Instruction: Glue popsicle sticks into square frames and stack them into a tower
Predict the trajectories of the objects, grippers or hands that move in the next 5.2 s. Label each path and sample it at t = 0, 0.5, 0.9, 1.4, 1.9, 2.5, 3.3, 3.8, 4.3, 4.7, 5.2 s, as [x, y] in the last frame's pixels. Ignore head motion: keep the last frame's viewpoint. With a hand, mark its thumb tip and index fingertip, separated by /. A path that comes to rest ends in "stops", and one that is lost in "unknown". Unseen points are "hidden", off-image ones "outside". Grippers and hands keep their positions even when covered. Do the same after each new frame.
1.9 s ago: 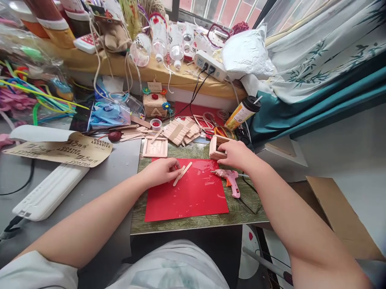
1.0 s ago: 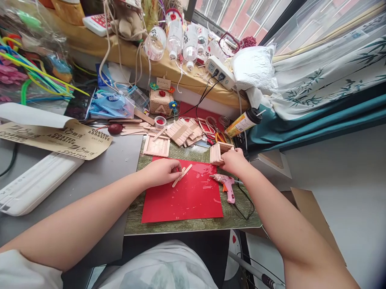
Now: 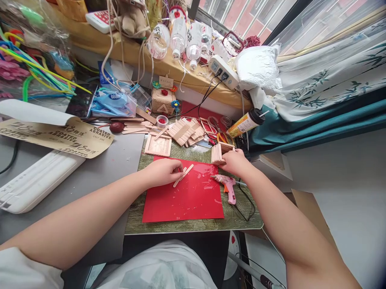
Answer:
wooden popsicle stick: [187, 172] [187, 172] [187, 172] [187, 171] [187, 173] [198, 177] [207, 172] stops
wooden popsicle stick: hidden hidden hidden hidden hidden hidden hidden [178, 159] [194, 172] [190, 179] [193, 172]
left hand: [183, 175]/[180, 176] [182, 174]/[180, 176] [182, 175]/[180, 176] [182, 175]/[180, 175] [179, 165]/[181, 164] [180, 171]/[179, 169] [136, 132]/[137, 131] [179, 158]/[175, 153] [177, 174]/[178, 173] [179, 178]/[181, 176] [180, 180]/[184, 177]
right hand: [220, 166]/[224, 165] [220, 166]/[223, 165] [220, 166]/[224, 163] [241, 153]/[237, 153] [189, 186]/[185, 182] [188, 183]/[188, 183] [192, 183]/[185, 179] [192, 181]/[190, 175] [195, 179]/[191, 170] [190, 187]/[189, 181] [190, 191]/[186, 184]

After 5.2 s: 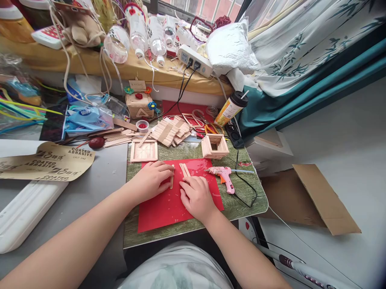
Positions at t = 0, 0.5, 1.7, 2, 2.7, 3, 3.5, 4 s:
pink hot glue gun: [224, 175] [224, 175] [226, 174] [226, 176] [195, 171] stops
left hand: [171, 182]/[175, 178] [171, 182]/[176, 179] [171, 185]/[175, 186] [172, 186]/[175, 187] [170, 185]/[173, 188] [170, 185]/[173, 188] [169, 184]/[170, 191] [170, 184]/[173, 188]
right hand: [183, 191]/[178, 185] [181, 193]/[176, 183] [227, 185]/[228, 176] [219, 187]/[215, 179] [189, 177]/[186, 170] [187, 176]/[188, 175] stops

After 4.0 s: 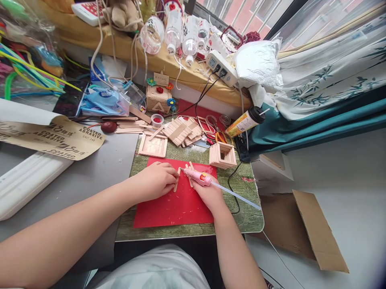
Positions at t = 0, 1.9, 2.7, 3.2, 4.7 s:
pink hot glue gun: [200, 177] [197, 199] stops
left hand: [174, 184]/[176, 188] [173, 186]/[174, 189] [168, 184]/[175, 189] stops
right hand: [191, 179]/[192, 179] [191, 201]/[195, 206] [190, 201]/[192, 202] [190, 200]/[194, 204] [190, 198]/[191, 200]

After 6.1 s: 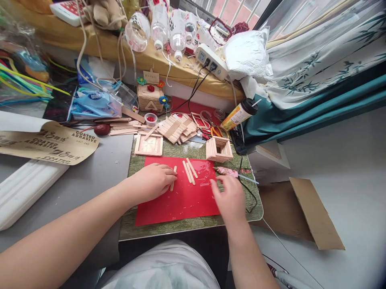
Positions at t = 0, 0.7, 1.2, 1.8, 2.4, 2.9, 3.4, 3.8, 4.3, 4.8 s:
wooden popsicle stick: [192, 168] [200, 159] [202, 163] stops
wooden popsicle stick: [187, 172] [193, 165] [192, 168] [191, 167] [180, 173] [178, 174] [174, 173] stops
left hand: [171, 183]/[175, 185] [169, 181]/[172, 187] [168, 183]/[168, 192] [168, 183]/[167, 191] [165, 187]/[164, 196] [169, 186]/[165, 193] [166, 189]/[165, 192] [164, 194]/[166, 192] [164, 196]/[164, 194] [164, 198]/[164, 194]
right hand: [213, 180]/[215, 180] [196, 169]/[192, 164] [198, 172]/[193, 169] [206, 164]/[200, 160] [183, 174]/[176, 166] [179, 174]/[176, 172] [176, 174]/[172, 175] [175, 176]/[171, 172] stops

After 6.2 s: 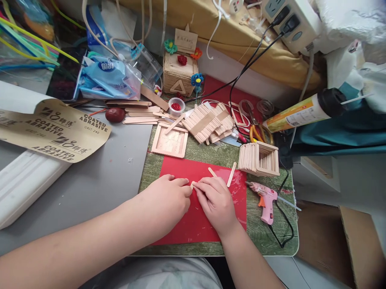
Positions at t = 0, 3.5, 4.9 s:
wooden popsicle stick: [197, 185] [207, 171] [207, 171]
wooden popsicle stick: [212, 172] [198, 197] [195, 198]
left hand: [181, 209]/[181, 207] [185, 193]/[187, 194] [189, 192]/[189, 191]
right hand: [199, 189]/[191, 186] [201, 202]/[196, 201] [197, 203]/[192, 200]

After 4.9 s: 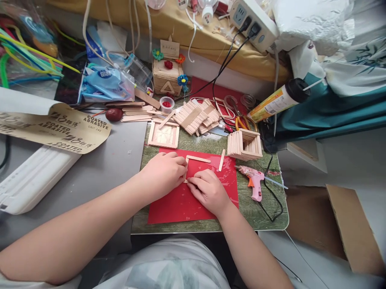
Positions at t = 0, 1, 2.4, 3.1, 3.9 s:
wooden popsicle stick: [186, 169] [187, 168] [186, 170] [188, 171] [194, 172]
wooden popsicle stick: [189, 181] [190, 181] [188, 184] [191, 184] [203, 183]
left hand: [184, 175]/[183, 176] [185, 174]/[185, 175] [178, 172]/[184, 176] [181, 160]/[182, 160] [194, 172]/[199, 171]
right hand: [191, 184]/[186, 183] [191, 185]/[187, 185] [186, 183]/[183, 185] [188, 185]/[187, 185] [212, 173]/[210, 162]

